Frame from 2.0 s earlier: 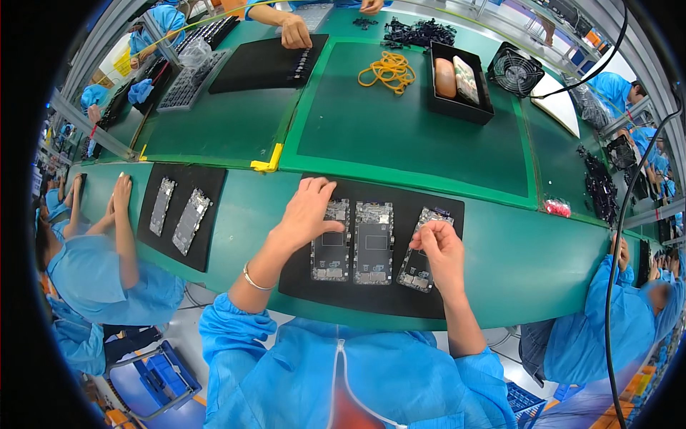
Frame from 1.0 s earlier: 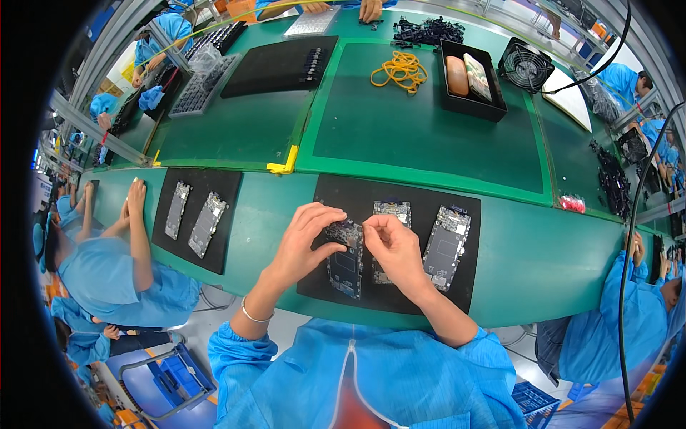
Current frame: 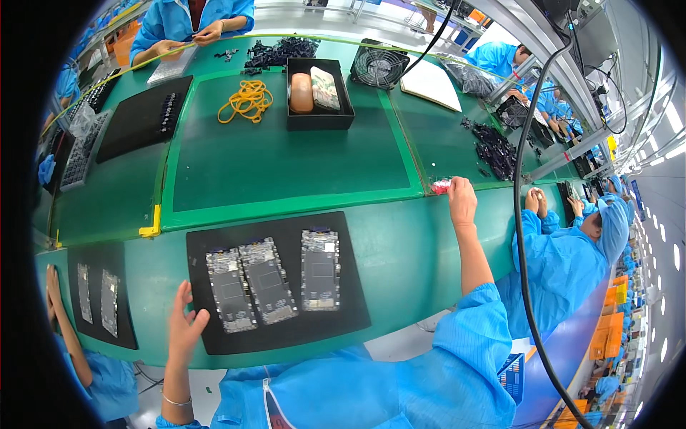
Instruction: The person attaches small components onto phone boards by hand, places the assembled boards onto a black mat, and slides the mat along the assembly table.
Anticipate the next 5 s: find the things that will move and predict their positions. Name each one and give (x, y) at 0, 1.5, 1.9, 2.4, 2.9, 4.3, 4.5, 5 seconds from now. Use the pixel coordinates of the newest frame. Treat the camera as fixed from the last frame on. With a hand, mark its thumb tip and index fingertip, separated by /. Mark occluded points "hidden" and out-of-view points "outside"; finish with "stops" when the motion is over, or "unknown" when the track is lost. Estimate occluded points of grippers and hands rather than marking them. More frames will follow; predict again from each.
black mat: (101, 294) (97, 293) (98, 287) (232, 289) (279, 279) stops
phone board: (85, 292) (85, 292) (85, 292) (209, 295) (253, 292) (265, 301) stops
phone board: (109, 302) (109, 302) (109, 302) (109, 302) (317, 288) (332, 277) stops
left hand: (205, 316)/(184, 283) (140, 331)/(134, 327) (134, 326)/(129, 323) (195, 294)/(177, 279) (267, 279)/(253, 230) (267, 306)/(268, 284) (266, 311)/(267, 290) (255, 301)/(250, 286)
right hand: (452, 184)/(455, 181) (130, 275)/(135, 281) (133, 275)/(141, 276) (324, 240)/(330, 244) (352, 260)/(350, 248) (289, 287)/(290, 278) (282, 291)/(285, 285) (266, 290)/(271, 281)

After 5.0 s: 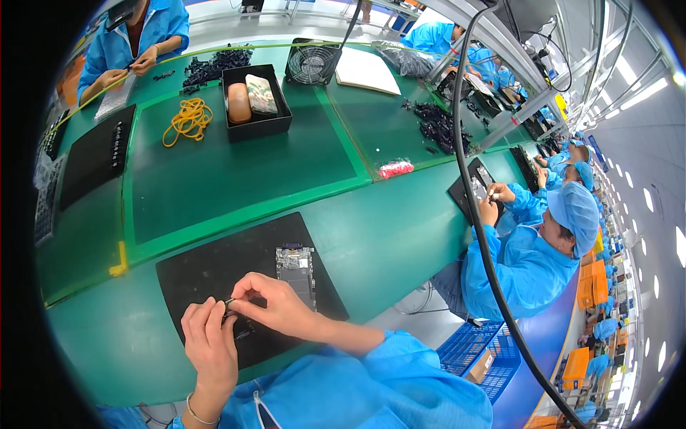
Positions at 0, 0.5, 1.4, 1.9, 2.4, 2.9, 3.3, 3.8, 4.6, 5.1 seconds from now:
phone board: (233, 319) (229, 311) (230, 318) (232, 320) (238, 321) (239, 320) (238, 324) (214, 308) (211, 302) (211, 302)
phone board: (296, 279) (296, 279) (296, 279) (296, 279) (296, 279) (296, 279) (296, 279) (298, 286) (278, 290) (284, 296)
left hand: (227, 319)/(219, 305) (236, 317)/(228, 301) (243, 326)/(238, 306) (242, 327)/(238, 309) (246, 329)/(243, 311) (245, 325)/(242, 311) (245, 327)/(246, 315) (223, 277)/(204, 251) (274, 292)/(266, 267) (272, 305)/(272, 282)
right hand: (235, 305)/(237, 296) (243, 301)/(245, 291) (257, 311)/(258, 297) (256, 314)/(259, 301) (259, 316)/(264, 299) (259, 316)/(263, 303) (260, 318)/(266, 305) (303, 254)/(301, 243) (292, 270)/(288, 262) (295, 286)/(294, 278)

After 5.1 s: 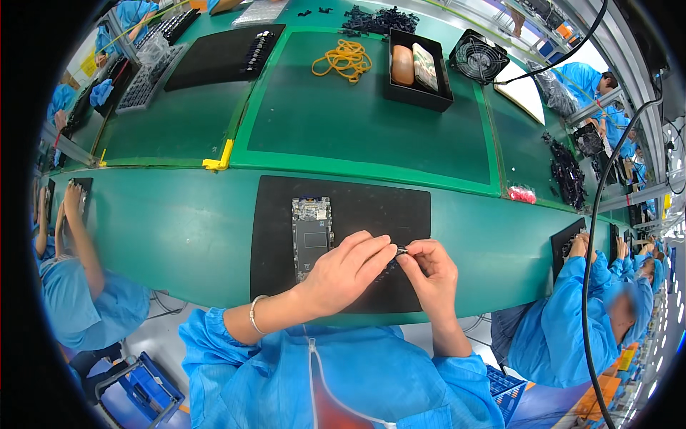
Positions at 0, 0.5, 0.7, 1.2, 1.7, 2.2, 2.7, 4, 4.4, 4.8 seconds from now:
black mat: (341, 245) (341, 245) (341, 245) (341, 245) (341, 245) (341, 245) (341, 245) (462, 257) (511, 259) (511, 259)
phone board: (312, 237) (312, 237) (312, 237) (312, 237) (313, 242) (306, 256) (308, 261) (513, 261) stops
phone board: (386, 263) (382, 264) (377, 267) (381, 256) (371, 246) stops
left hand: (374, 266)/(390, 246) (373, 268)/(386, 253) (370, 267)/(375, 250) (390, 251)/(401, 223) (314, 227)/(315, 193) (304, 245)/(304, 211) (304, 251)/(306, 217) (412, 266)/(409, 240) (393, 239)/(409, 252) (309, 209)/(332, 228)
right hand: (402, 258)/(407, 251) (399, 262)/(405, 253) (398, 256)/(398, 246) (421, 218)/(418, 216) (387, 221)/(384, 221) (329, 221)/(330, 220) (330, 219)/(330, 217) (515, 218)/(517, 209) (444, 240)/(443, 227) (310, 258)/(308, 248)

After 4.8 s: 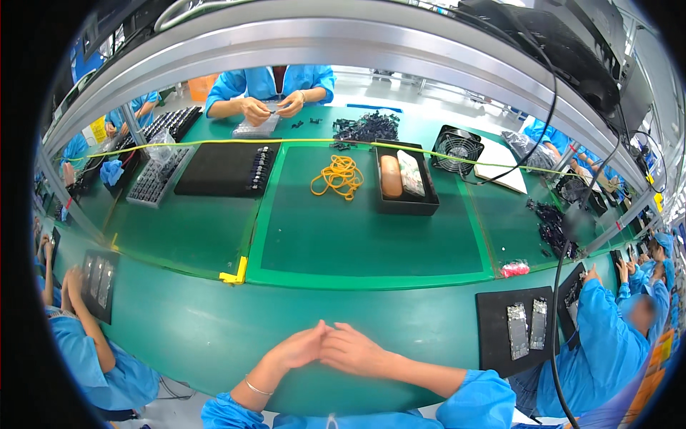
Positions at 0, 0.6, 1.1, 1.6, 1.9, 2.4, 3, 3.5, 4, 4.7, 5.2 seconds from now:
black mat: (99, 284) (99, 284) (99, 284) (169, 305) (184, 309) (289, 358) (339, 343) (355, 341) stops
phone board: (87, 273) (87, 273) (87, 273) (138, 295) (150, 301) (243, 360) (325, 351) (330, 345) (322, 402) (280, 385) (297, 383)
left hand: (320, 320)/(342, 334) (306, 312)/(317, 321) (258, 347)/(253, 335) (131, 284)/(125, 292) (141, 290)/(140, 296) (245, 327)/(239, 325) (345, 307)/(330, 278) (357, 308)/(351, 282) (353, 327)/(343, 319) (324, 368)/(324, 350) (319, 375)/(325, 357)
right hand: (325, 362)/(323, 353) (292, 347)/(302, 345) (317, 308)/(308, 309) (287, 338)/(280, 325) (284, 332)/(275, 318) (369, 329)/(371, 311) (410, 327)/(432, 307) (385, 315)/(395, 291) (372, 310)/(372, 299) (358, 357)/(355, 347) (352, 362)/(354, 353)

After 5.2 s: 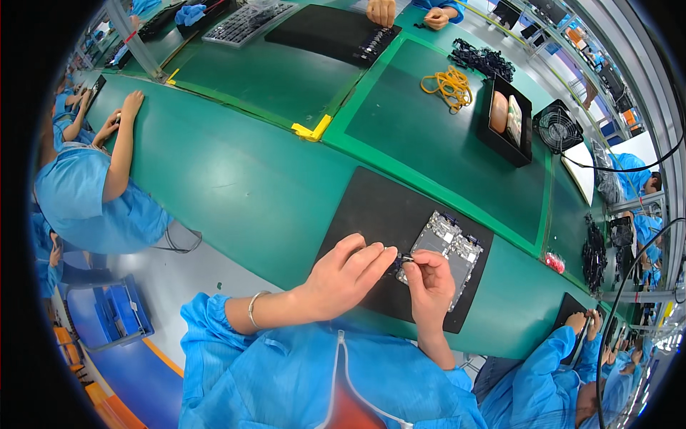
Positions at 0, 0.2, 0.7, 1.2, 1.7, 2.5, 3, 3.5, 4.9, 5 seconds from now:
phone board: (390, 266) (391, 266) (395, 268) (372, 249) (388, 234) stops
phone board: (429, 245) (429, 245) (429, 245) (429, 245) (426, 257) (435, 272) (437, 273) (419, 246) stops
phone board: (458, 270) (458, 270) (458, 270) (455, 273) (461, 272) (461, 272) (461, 272) (451, 272) (462, 291) (462, 291)
left hand: (368, 267)/(392, 250) (368, 268)/(393, 252) (372, 270)/(396, 256) (410, 225)/(415, 188) (429, 249)/(445, 222) (423, 272)/(445, 256) (425, 271)/(449, 254) (461, 258)/(475, 229) unknown
right hand: (404, 267)/(413, 258) (404, 267)/(412, 260) (408, 268)/(416, 260) (469, 265)/(471, 256) (463, 249)/(465, 237) (450, 272)/(458, 266) (453, 269)/(459, 264) (489, 267)/(488, 261) (472, 290)/(480, 288) (472, 290)/(480, 288)

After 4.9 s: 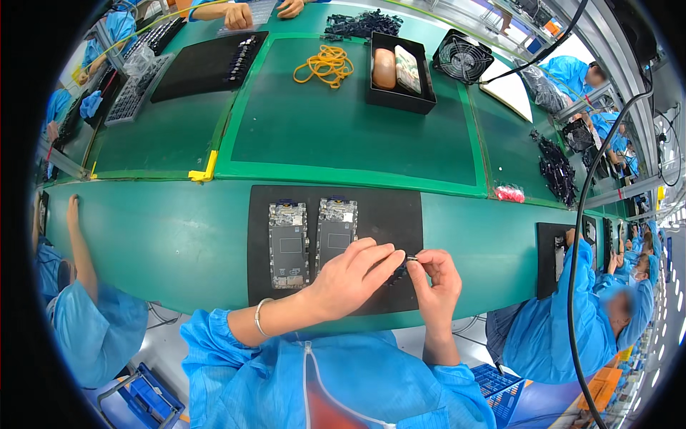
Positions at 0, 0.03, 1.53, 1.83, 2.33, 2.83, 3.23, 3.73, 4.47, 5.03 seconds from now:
phone board: (336, 238) (336, 238) (336, 238) (336, 238) (335, 253) (331, 257) (328, 260) (328, 261) (329, 263) (334, 242)
phone board: (399, 268) (399, 268) (399, 274) (383, 247) stops
right hand: (409, 264)/(417, 258) (409, 264)/(417, 259) (433, 236)/(431, 236) (445, 227)/(442, 228) (370, 219)/(368, 217) (357, 226)/(356, 223) (356, 228)/(352, 227) (354, 229)/(352, 227) (353, 236)/(352, 234) (388, 221)/(384, 221)

